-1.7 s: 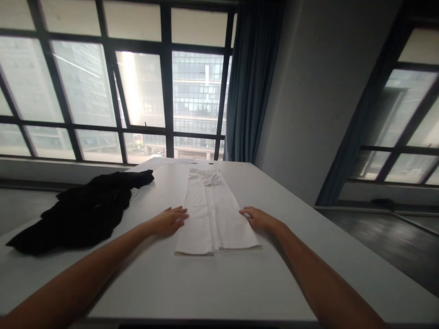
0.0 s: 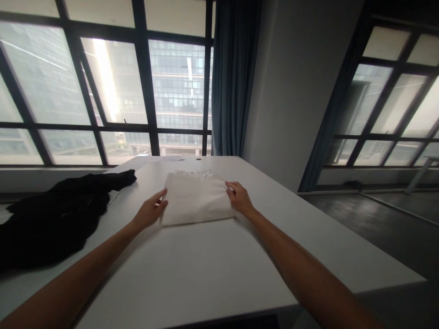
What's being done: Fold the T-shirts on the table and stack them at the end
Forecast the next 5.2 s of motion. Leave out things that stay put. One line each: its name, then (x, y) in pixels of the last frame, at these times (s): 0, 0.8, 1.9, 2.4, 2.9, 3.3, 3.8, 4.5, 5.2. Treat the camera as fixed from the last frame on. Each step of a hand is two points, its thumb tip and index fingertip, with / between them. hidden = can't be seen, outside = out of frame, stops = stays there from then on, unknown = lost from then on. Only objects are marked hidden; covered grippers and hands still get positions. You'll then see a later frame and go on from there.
white T-shirt: (197, 198) (196, 199) (197, 221) (195, 222) (193, 218) (194, 221) (195, 220) (191, 214) (192, 212)
left hand: (169, 202)/(166, 192) (168, 215)/(169, 212) (167, 208)/(165, 202) (184, 235)/(187, 218) (187, 236)/(192, 220) (177, 234)/(186, 226) (161, 229)/(168, 230) (163, 215)/(161, 206) (187, 226)/(187, 212)
right hand: (227, 192)/(223, 185) (228, 208)/(226, 201) (228, 203)/(225, 199) (212, 219)/(213, 207) (198, 225)/(199, 210) (215, 221)/(210, 213) (228, 221)/(223, 220) (218, 205)/(219, 197) (197, 222)/(196, 209)

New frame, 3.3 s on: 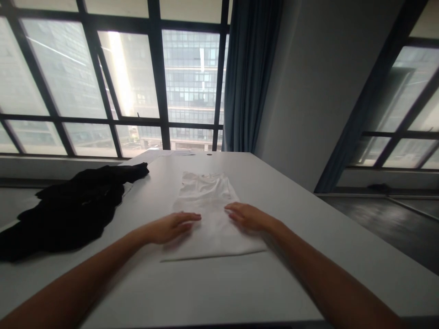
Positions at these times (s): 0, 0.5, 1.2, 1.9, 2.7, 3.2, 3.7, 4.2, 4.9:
white T-shirt: (209, 218) (210, 217) (204, 209) (207, 208) (226, 197) (309, 196) (307, 198) (312, 200) (312, 200)
black T-shirt with small white marks: (75, 203) (75, 203) (75, 203) (75, 203) (75, 203) (75, 203) (75, 203) (66, 202) (196, 210)
left hand: (190, 229)/(199, 221) (174, 222)/(181, 224) (175, 208)/(173, 199) (200, 221)/(199, 207) (175, 207)/(173, 203) (176, 211)/(172, 203) (133, 187)/(121, 179) (117, 174)/(110, 171) (161, 219)/(164, 205)
right hand: (230, 218)/(223, 210) (243, 219)/(238, 218) (232, 202)/(232, 193) (210, 218)/(209, 204) (233, 211)/(234, 197) (289, 197)/(306, 200) (280, 188)/(293, 185) (263, 194)/(267, 193) (258, 202)/(248, 198)

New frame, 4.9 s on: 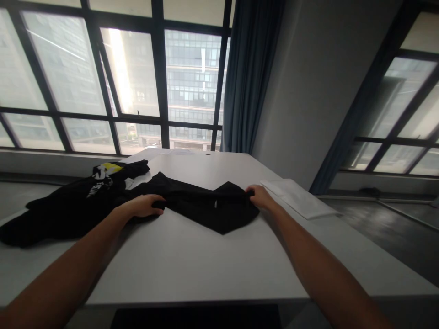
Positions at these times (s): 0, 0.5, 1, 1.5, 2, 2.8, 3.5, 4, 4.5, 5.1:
black T-shirt with small white marks: (195, 204) (187, 214) (182, 217) (192, 211) (199, 192) (192, 193) (198, 195) (199, 194) (200, 203) (202, 205)
left hand: (162, 212)/(164, 200) (163, 214)/(167, 201) (158, 168)/(156, 165) (176, 206)/(170, 197) (179, 188)/(174, 183) (158, 229)/(170, 200) (149, 224)/(155, 221) (152, 221)/(164, 214) (151, 203)/(150, 206) (163, 206)/(166, 204)
right hand: (252, 199)/(244, 195) (252, 196)/(251, 188) (254, 191)/(253, 190) (241, 209)/(241, 201) (243, 195)/(243, 193) (255, 199)/(255, 198) (266, 208)/(261, 202) (268, 210)/(263, 205) (262, 201)/(263, 198) (258, 203)/(257, 197)

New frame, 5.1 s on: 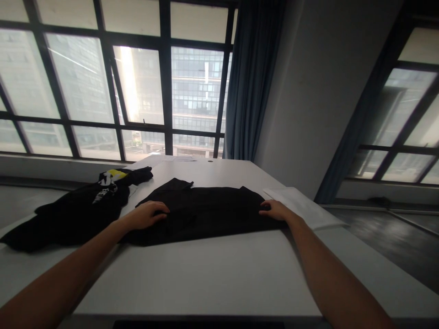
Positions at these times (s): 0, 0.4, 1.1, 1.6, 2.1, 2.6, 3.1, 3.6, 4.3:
black T-shirt with small white marks: (204, 213) (204, 214) (200, 215) (205, 209) (204, 211) (201, 216) (198, 232) (202, 234) (214, 210)
left hand: (165, 214)/(169, 212) (156, 203)/(150, 197) (140, 231)/(153, 214) (149, 206)/(151, 198) (167, 209)/(168, 207) (164, 238)/(170, 211) (169, 208)/(160, 215) (181, 192)/(178, 184) (159, 198)/(168, 193)
right hand: (261, 212)/(260, 206) (261, 213)/(260, 205) (266, 211)/(269, 202) (264, 209)/(262, 200) (247, 212)/(246, 204) (247, 225)/(247, 207) (250, 206)/(257, 208) (260, 207)/(255, 199) (273, 208)/(268, 205)

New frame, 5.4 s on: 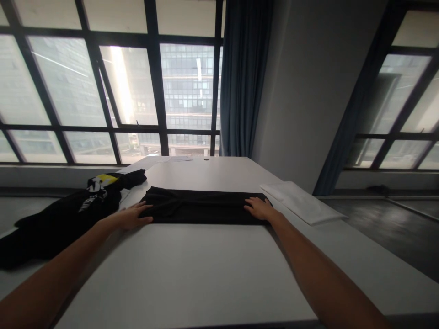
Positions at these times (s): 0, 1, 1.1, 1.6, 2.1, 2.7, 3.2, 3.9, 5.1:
black T-shirt with small white marks: (202, 207) (225, 230) (227, 232) (204, 215) (188, 209) (185, 212) (189, 215) (190, 215) (195, 208)
left hand: (151, 219)/(151, 205) (185, 200)/(187, 193) (188, 197)/(189, 190) (199, 217)/(197, 205) (177, 231)/(182, 216) (167, 240)/(175, 220) (174, 235)/(173, 216) (166, 235)/(173, 225) (173, 219)/(174, 206)
right hand: (246, 206)/(245, 200) (235, 211)/(229, 209) (235, 212)/(229, 209) (223, 218)/(218, 209) (206, 229)/(202, 216) (210, 233)/(208, 223) (205, 231)/(203, 220) (220, 219)/(208, 214) (217, 213)/(217, 202)

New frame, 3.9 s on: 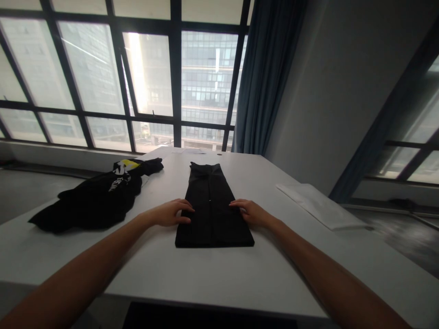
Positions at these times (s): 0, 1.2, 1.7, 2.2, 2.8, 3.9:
left hand: (190, 222)/(195, 214) (197, 207)/(195, 196) (191, 214)/(193, 194) (191, 206)/(200, 189) (187, 210)/(196, 196) (185, 209)/(190, 203)
right hand: (240, 213)/(227, 208) (236, 208)/(235, 197) (237, 213)/(233, 199) (236, 205)/(231, 191) (236, 210)/(231, 197) (245, 210)/(235, 202)

